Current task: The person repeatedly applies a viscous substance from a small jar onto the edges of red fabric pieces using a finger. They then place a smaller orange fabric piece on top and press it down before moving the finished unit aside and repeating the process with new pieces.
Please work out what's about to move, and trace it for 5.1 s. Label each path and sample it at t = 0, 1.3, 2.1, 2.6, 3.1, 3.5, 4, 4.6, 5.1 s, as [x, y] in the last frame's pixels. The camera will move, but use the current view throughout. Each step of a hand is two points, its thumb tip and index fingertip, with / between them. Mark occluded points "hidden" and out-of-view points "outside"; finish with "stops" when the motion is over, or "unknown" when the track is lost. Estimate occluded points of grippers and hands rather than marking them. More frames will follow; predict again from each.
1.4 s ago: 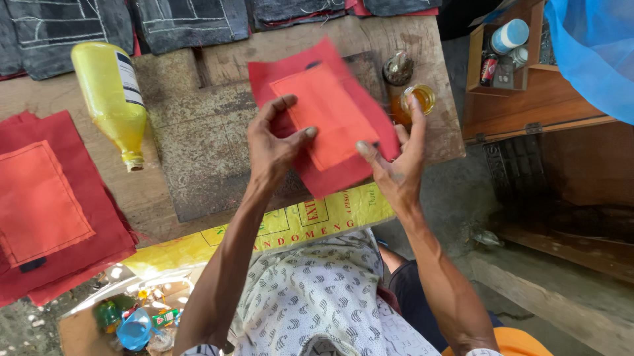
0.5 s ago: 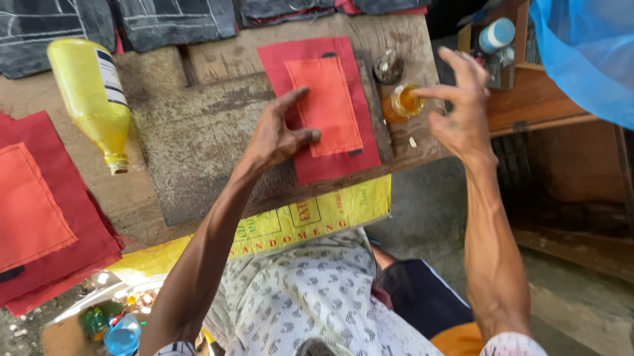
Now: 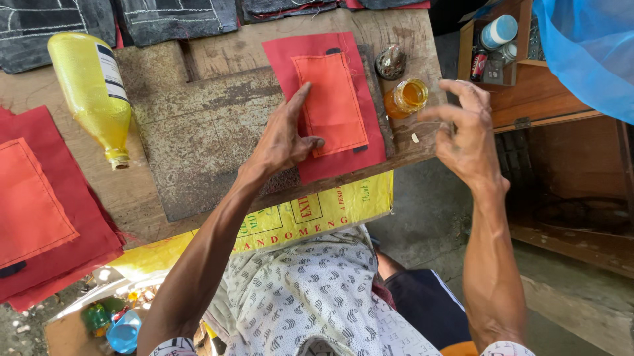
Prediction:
left hand: [320, 145]/[303, 84] [301, 127]/[298, 83] [295, 130]/[291, 83] [294, 129]/[290, 81] [296, 129]/[290, 81] [295, 129]/[289, 82] [293, 128]/[289, 80] [292, 129]/[287, 83] [290, 64]/[287, 47]
right hand: [446, 128]/[426, 108] [338, 215]/[336, 162] [324, 212]/[301, 163] [378, 198]/[367, 146] [347, 208]/[333, 152] [328, 217]/[300, 160] [320, 230]/[297, 169] [367, 207]/[353, 158] [369, 210]/[348, 159]

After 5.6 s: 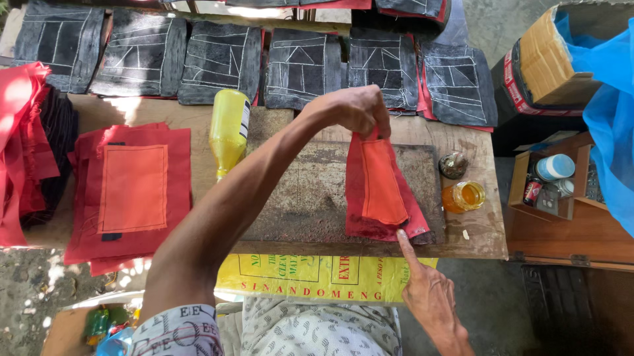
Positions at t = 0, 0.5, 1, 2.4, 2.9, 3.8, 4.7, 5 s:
red fabric piece with orange pocket: [381, 184] [378, 178] [379, 173] [386, 176] [389, 174] [411, 147] [381, 195] [381, 192]
left hand: [363, 131]/[388, 134] [355, 127]/[379, 136] [377, 125]/[397, 134] [376, 146]/[399, 134] [379, 147]/[399, 134] [384, 170]/[408, 110] [351, 213]/[352, 169] [348, 214]/[349, 168]
right hand: [416, 282]/[405, 232] [432, 268]/[418, 221] [469, 222]/[454, 210] [397, 274]/[408, 222] [373, 267]/[373, 212] [499, 221]/[480, 197] [463, 245]/[467, 221] [412, 279]/[430, 235]

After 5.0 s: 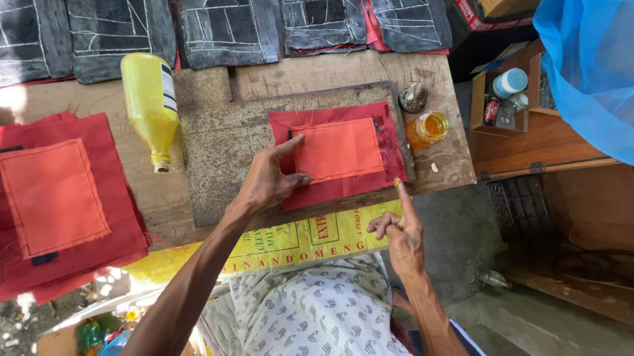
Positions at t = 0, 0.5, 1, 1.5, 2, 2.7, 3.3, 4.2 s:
left hand: [309, 182]/[301, 134] [301, 170]/[300, 141] [292, 159]/[294, 137] [290, 164]/[291, 141] [288, 167]/[290, 144] [313, 140]/[315, 104] [326, 138]/[332, 116] [326, 136]/[333, 120]
right hand: [384, 232]/[395, 186] [345, 247]/[346, 193] [354, 238]/[347, 191] [317, 251]/[302, 196] [340, 247]/[314, 199] [423, 175]/[412, 180] [435, 193]/[432, 163] [350, 232]/[330, 180]

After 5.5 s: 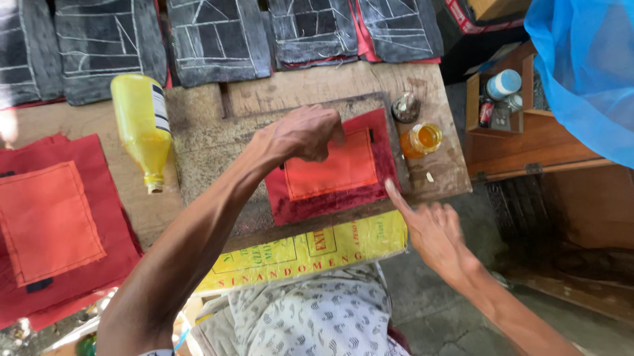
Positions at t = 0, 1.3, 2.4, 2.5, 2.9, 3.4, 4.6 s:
red fabric piece with orange pocket: [331, 167] [348, 150] [347, 151] [345, 149] [348, 150] [348, 154] [352, 137]
left hand: [314, 150]/[332, 145] [334, 188]/[325, 136] [318, 176]/[319, 142] [319, 175]/[320, 141] [319, 175]/[320, 139] [324, 141]/[299, 88] [306, 139]/[308, 125]
right hand: [426, 228]/[395, 190] [459, 201]/[443, 177] [366, 241]/[375, 188] [358, 244]/[360, 193] [350, 247]/[336, 195] [383, 236]/[370, 207] [468, 167]/[449, 143]

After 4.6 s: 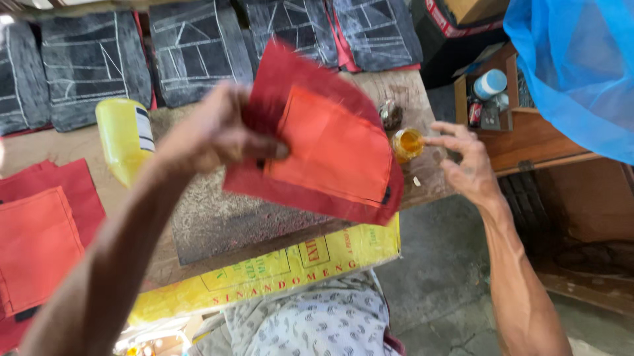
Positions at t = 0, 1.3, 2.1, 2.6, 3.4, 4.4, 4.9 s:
red fabric piece with orange pocket: [325, 143] [319, 175] [319, 176] [318, 176] [325, 181] outside [392, 35]
left hand: [279, 148]/[281, 134] [269, 181]/[260, 154] [267, 180]/[257, 149] [267, 179]/[258, 148] [325, 162]/[321, 146] outside outside
right hand: [447, 164]/[427, 142] [317, 264]/[306, 214] [316, 266]/[295, 213] [317, 265]/[282, 226] [403, 242]/[381, 201] [449, 6]/outside [412, 47]/[441, 7]

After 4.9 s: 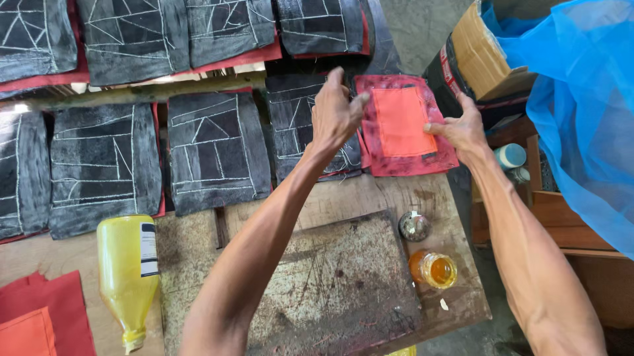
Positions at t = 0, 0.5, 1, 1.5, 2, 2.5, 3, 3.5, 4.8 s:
red fabric piece with orange pocket: [404, 123] [406, 96] [412, 96] [398, 109] [398, 110] [364, 109] stops
red fabric piece with orange pocket: [20, 338] [20, 338] [20, 338] [20, 338] [20, 338] [20, 338] [20, 338] [32, 325] [208, 328]
left hand: [367, 93]/[339, 66] [404, 147]/[394, 137] [385, 94]/[380, 82] [403, 141]/[398, 136] [415, 147]/[399, 143] [363, 154]/[362, 143] [23, 345]/[4, 350] outside outside/[158, 338]
right hand: [425, 128]/[457, 86] [429, 114]/[464, 68] [435, 112]/[446, 69] [424, 118]/[453, 87] [428, 114]/[466, 77] [448, 109]/[459, 90] [431, 166]/[438, 157] [422, 183]/[427, 182] [301, 331]/[299, 229]

